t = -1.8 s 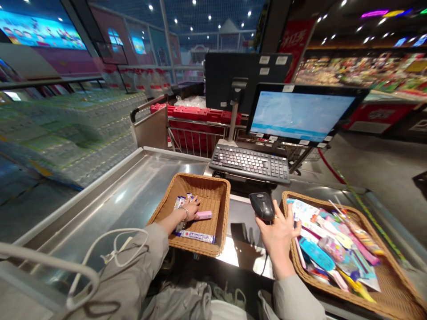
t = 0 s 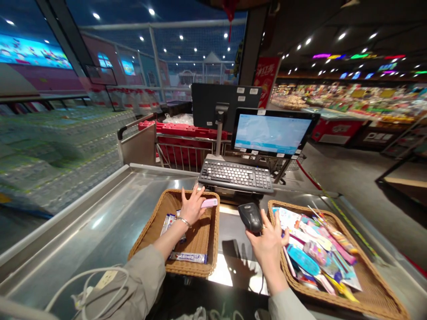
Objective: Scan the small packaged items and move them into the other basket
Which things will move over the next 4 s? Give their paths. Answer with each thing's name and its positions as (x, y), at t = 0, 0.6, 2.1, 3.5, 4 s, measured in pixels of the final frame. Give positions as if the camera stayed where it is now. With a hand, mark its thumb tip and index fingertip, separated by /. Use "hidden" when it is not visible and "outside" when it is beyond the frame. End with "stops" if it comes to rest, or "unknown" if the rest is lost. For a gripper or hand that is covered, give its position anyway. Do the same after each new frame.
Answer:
black handheld barcode scanner: (250, 217) (247, 215) (245, 217) (283, 230) (309, 242)
small pink packet: (209, 203) (222, 198) (228, 196) (262, 202) (283, 210)
left hand: (205, 207)/(207, 201) (217, 202)/(218, 195) (223, 200)/(224, 192) (256, 206)/(257, 197) (275, 214)/(277, 205)
right hand: (251, 227)/(252, 224) (249, 225)/(250, 223) (248, 226)/(247, 222) (282, 239)/(284, 238) (305, 248)/(312, 245)

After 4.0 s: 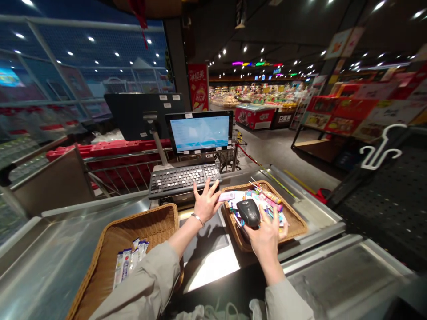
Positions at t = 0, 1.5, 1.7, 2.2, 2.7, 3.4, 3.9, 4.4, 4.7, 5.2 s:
black handheld barcode scanner: (248, 212) (303, 230) (295, 225) (243, 205) (204, 208) (194, 214) (200, 214) stops
small pink packet: (227, 196) (277, 221) (269, 220) hidden hidden hidden hidden hidden hidden hidden
white and blue candy stick pack: hidden hidden hidden hidden hidden hidden hidden (144, 263) (161, 249) (161, 248)
left hand: (222, 201)/(222, 193) (276, 221)/(271, 204) (265, 214)/(263, 199) (216, 202)/(214, 191) (144, 232)/(146, 222) (129, 258)/(138, 251) (140, 260)/(143, 263) (138, 257)/(141, 260) (147, 255)/(146, 255) (155, 256)/(153, 251)
right hand: (246, 219)/(251, 214) (299, 236)/(303, 235) (290, 230)/(296, 230) (240, 211)/(247, 203) (204, 215)/(208, 207) (193, 222)/(198, 213) (200, 222)/(204, 214) (201, 221)/(205, 212) (199, 222)/(203, 215) (202, 221)/(207, 215)

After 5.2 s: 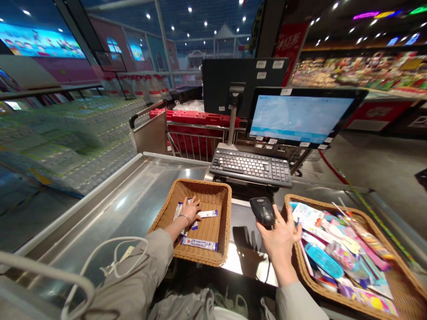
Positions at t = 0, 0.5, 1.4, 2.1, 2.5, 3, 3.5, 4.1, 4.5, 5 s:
black handheld barcode scanner: (262, 212) (263, 212) (260, 211) (259, 211) (256, 211) (253, 212) stops
white and blue candy stick pack: (207, 214) (207, 215) (213, 203) (214, 199) (213, 193) (221, 190) (225, 190) (230, 189) (232, 189) (234, 188)
left hand: (201, 218)/(200, 213) (199, 218)/(200, 216) (206, 208)/(206, 205) (207, 203)/(208, 200) (206, 199)/(207, 194) (213, 195)/(214, 190) unknown
right hand: (261, 219)/(265, 213) (263, 220)/(265, 216) (260, 219)/(263, 214) (258, 219)/(261, 215) (255, 220)/(257, 218) (254, 221)/(256, 216) (252, 221)/(253, 218) (250, 221)/(251, 216) (251, 222)/(252, 217) (254, 223)/(253, 218)

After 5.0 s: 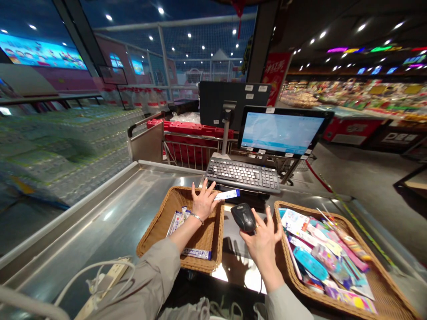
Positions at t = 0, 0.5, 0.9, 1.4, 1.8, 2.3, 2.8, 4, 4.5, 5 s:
black handheld barcode scanner: (243, 218) (247, 217) (254, 217) (267, 222) (286, 232) (319, 251) (360, 282) (298, 232) (260, 218) (248, 218)
white and blue candy stick pack: (227, 195) (230, 194) (237, 194) (252, 196) (270, 202) (300, 216) (327, 233) hidden (332, 248) (332, 248)
left hand: (218, 199)/(219, 195) (222, 198)/(223, 193) (228, 198)/(228, 193) (243, 201)/(242, 194) (260, 205)/(260, 198) (286, 217)/(287, 211) (310, 230)/(311, 225) (264, 207)/(266, 194) (220, 206)/(222, 196) (195, 216)/(199, 209)
right hand: (245, 227)/(245, 223) (248, 227)/(248, 223) (256, 227)/(256, 224) (268, 231)/(269, 227) (286, 240)/(289, 240) (316, 260)/(324, 257) (354, 289)/(359, 293) (296, 240)/(301, 237) (261, 227)/(262, 224) (248, 226)/(250, 223)

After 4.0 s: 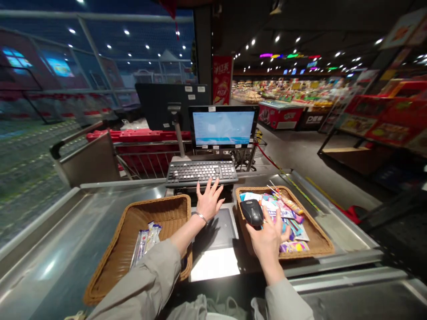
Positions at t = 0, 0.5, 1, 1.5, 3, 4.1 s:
black handheld barcode scanner: (252, 212) (222, 211) (212, 214) (212, 216) (222, 217) (217, 214)
white and blue candy stick pack: hidden hidden hidden hidden (176, 233) (173, 220)
left hand: (224, 199)/(224, 187) (185, 211)/(185, 200) (161, 230)/(165, 222) (150, 236)/(158, 231) (169, 237)/(169, 231) (161, 222)/(166, 219)
right hand: (250, 220)/(255, 216) (223, 219)/(225, 215) (212, 222)/(215, 218) (213, 224)/(216, 217) (222, 225)/(226, 219) (217, 221)/(220, 216)

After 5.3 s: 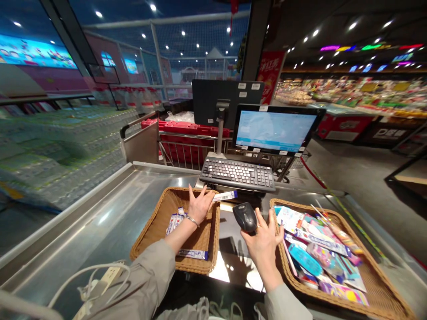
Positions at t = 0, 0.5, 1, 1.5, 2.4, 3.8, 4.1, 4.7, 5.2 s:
black handheld barcode scanner: (245, 218) (246, 220) (246, 220) (247, 221) (271, 225) (342, 270) (364, 288) (343, 267) (282, 226)
white and blue candy stick pack: (224, 196) (230, 197) (231, 196) (233, 196) (255, 196) (319, 228) (342, 240) (331, 236) hidden
left hand: (214, 201)/(217, 194) (219, 201)/(223, 194) (221, 201)/(224, 194) (223, 200)/(225, 194) (242, 200)/(245, 194) (301, 222)/(307, 219) (318, 232)/(325, 230) (309, 227)/(311, 217) (253, 205)/(253, 197)
right hand: (247, 227)/(248, 221) (248, 229)/(249, 222) (249, 230)/(248, 225) (249, 230)/(249, 224) (272, 234)/(273, 231) (338, 277)/(342, 281) (359, 295)/(364, 298) (338, 274)/(344, 275) (280, 233)/(283, 229)

